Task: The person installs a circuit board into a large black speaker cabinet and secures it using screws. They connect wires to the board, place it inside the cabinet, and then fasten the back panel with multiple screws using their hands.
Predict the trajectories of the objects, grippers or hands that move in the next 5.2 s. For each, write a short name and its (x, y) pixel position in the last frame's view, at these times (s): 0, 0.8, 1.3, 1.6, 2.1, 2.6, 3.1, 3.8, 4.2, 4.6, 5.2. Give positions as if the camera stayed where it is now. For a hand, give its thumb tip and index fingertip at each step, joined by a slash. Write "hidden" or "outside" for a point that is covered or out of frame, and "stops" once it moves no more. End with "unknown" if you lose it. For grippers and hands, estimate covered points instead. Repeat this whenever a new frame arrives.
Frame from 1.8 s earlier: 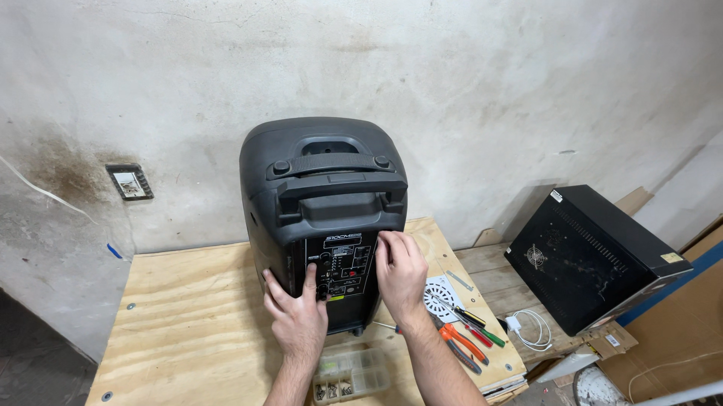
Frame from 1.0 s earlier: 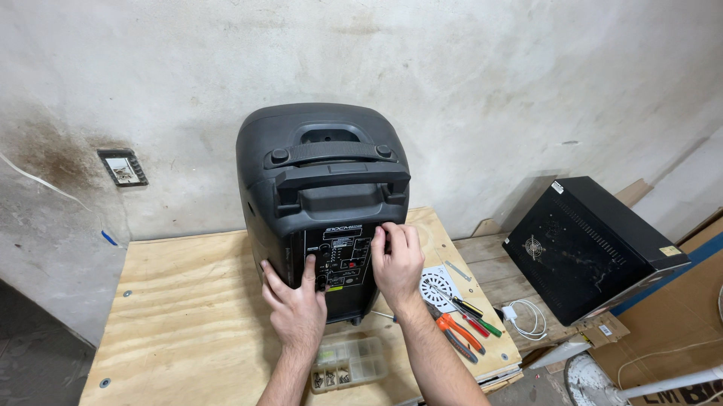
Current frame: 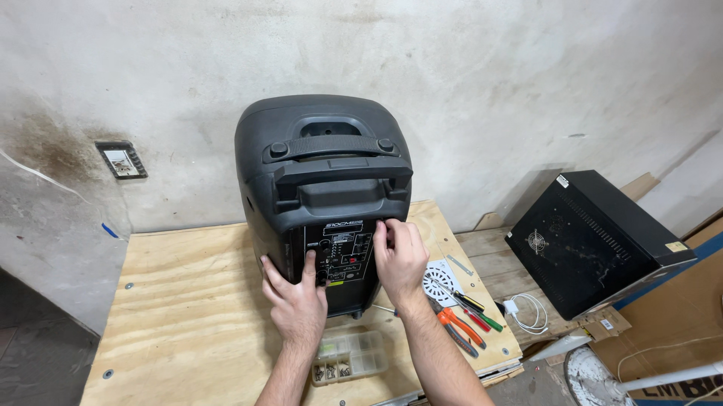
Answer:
right hand: (382, 223)/(384, 227) (382, 223)/(383, 235) (358, 255)/(360, 263) (342, 335)/(343, 336) (351, 376)/(348, 370) (352, 379)/(347, 374) (350, 383)/(349, 375) (350, 380)/(349, 379) (352, 381)/(344, 369) (347, 383)/(341, 367) (341, 384)/(352, 382)

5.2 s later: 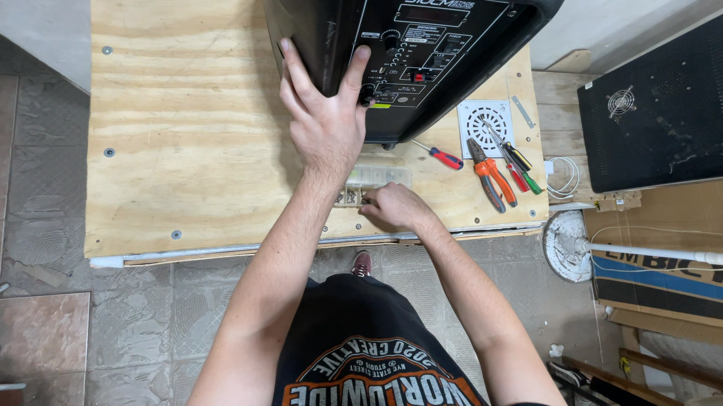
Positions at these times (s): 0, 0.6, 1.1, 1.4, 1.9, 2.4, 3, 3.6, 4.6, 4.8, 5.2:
small metal screw: hidden hidden (365, 198) (368, 194) (376, 193) (367, 195) (371, 191) (385, 107) (377, 4) stops
right hand: (361, 209)/(373, 209) (364, 207)/(366, 207) (365, 198)/(374, 204) (370, 196)/(373, 199) (377, 200)/(375, 200) (369, 198)/(367, 194) (372, 193)/(370, 190) (390, 115)/(386, 102) (380, 11)/outside (376, 6)/(387, 0) outside

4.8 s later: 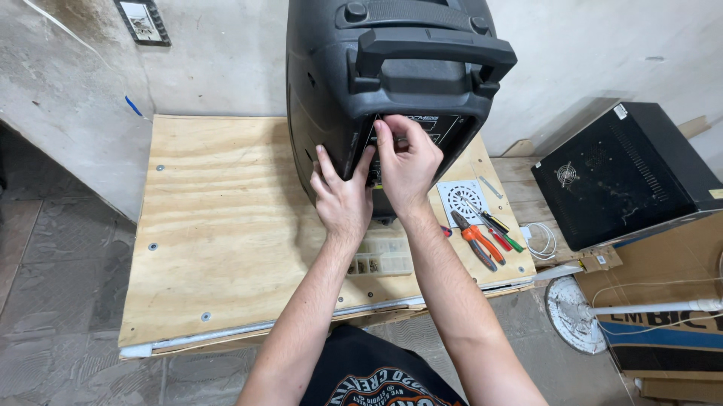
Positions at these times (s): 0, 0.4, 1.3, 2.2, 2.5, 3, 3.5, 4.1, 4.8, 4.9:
left hand: (368, 187)/(373, 146) (368, 187)/(372, 148) (367, 181)/(370, 144) (367, 185)/(366, 143) (369, 187)/(365, 146) (366, 182)/(367, 154) (372, 193)/(366, 155) (382, 222)/(358, 200) (378, 264)/(374, 262) (377, 264)/(374, 259)
right hand: (378, 120)/(384, 117) (376, 116)/(379, 114) (383, 122)/(382, 122) (379, 120)/(378, 140) (381, 117)/(379, 137) (378, 120)/(377, 130) (416, 169)/(411, 177) (398, 249)/(398, 254) (394, 266)/(389, 259) (394, 267)/(386, 255)

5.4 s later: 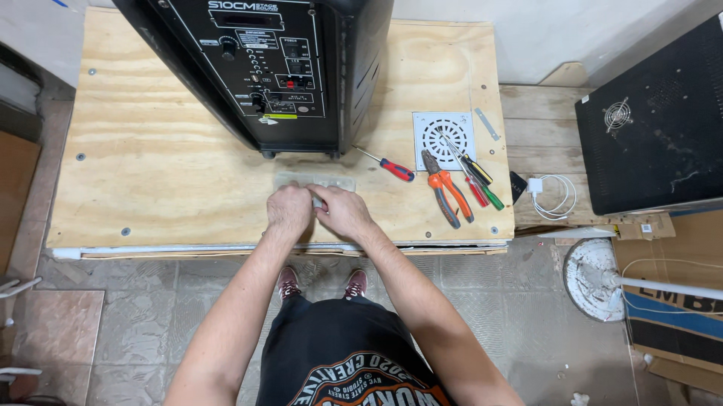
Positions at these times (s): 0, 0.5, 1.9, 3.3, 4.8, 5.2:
small metal screw: hidden hidden (306, 188) (327, 119) stops
small metal screw: hidden hidden (304, 184) (307, 115) stops
left hand: (304, 201)/(305, 197) (307, 201)/(309, 199) (307, 188)/(308, 177) (304, 111)/(312, 117) stops
right hand: (315, 211)/(307, 185) (314, 212)/(307, 186) (304, 195)/(305, 177) (328, 126)/(333, 120) (325, 120)/(330, 120) (320, 117)/(329, 122)

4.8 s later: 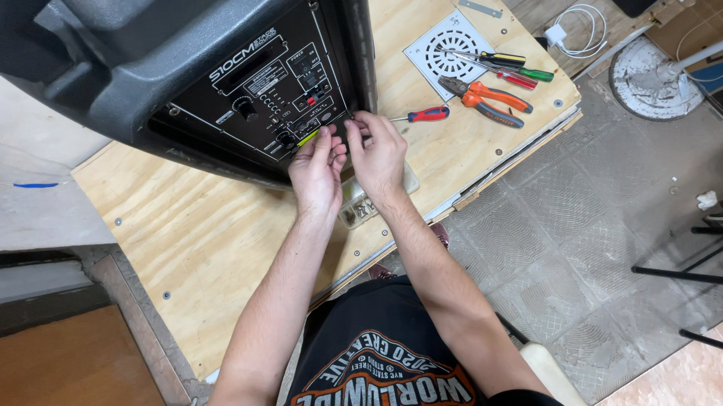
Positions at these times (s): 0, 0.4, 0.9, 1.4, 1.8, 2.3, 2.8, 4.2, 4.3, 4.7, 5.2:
small metal screw: (328, 129) (327, 129) (328, 128) (328, 128) (328, 128) (327, 128) (327, 129) (326, 129) (325, 130) (326, 154) (295, 168)
left hand: (324, 127)/(331, 126) (324, 127)/(331, 126) (325, 128)/(331, 127) (325, 127)/(331, 127) (325, 127)/(331, 127) (324, 126)/(331, 126) (325, 127)/(332, 127) (322, 128)/(331, 130) (323, 129)/(331, 129) (325, 156)/(327, 146) (298, 172)/(290, 168)
right hand: (348, 120)/(353, 116) (342, 120)/(352, 119) (349, 118)/(354, 115) (347, 119)/(352, 116) (344, 117)/(353, 116) (348, 116)/(351, 113) (347, 114)/(353, 117) (347, 115)/(351, 123) (345, 116)/(352, 122) (349, 142)/(351, 145) (298, 131)/(292, 129)

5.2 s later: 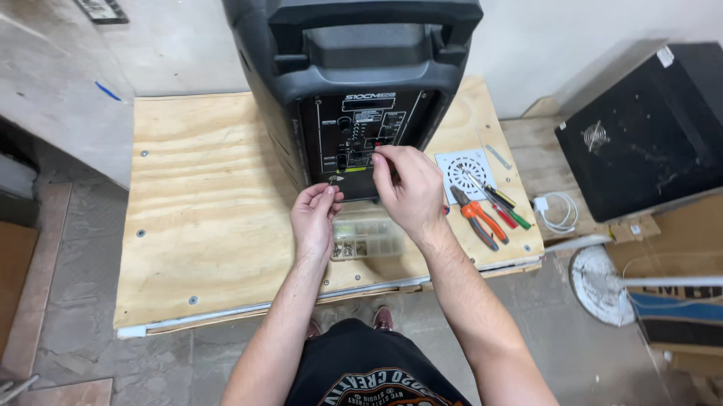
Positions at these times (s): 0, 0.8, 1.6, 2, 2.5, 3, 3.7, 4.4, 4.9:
small metal screw: (331, 186) (316, 179) (320, 181) (320, 179) stops
left hand: (332, 189)/(327, 184) (320, 182)/(312, 178) (321, 183)/(315, 179) (322, 182)/(316, 178) (321, 181)/(315, 176) (324, 181)/(319, 176) (323, 181)/(323, 174) (321, 183)/(318, 183) (322, 173)/(326, 174)
right hand: (375, 153)/(372, 150) (343, 123)/(357, 72) (346, 134)/(358, 83) (345, 132)/(355, 80) (344, 129)/(354, 77) stops

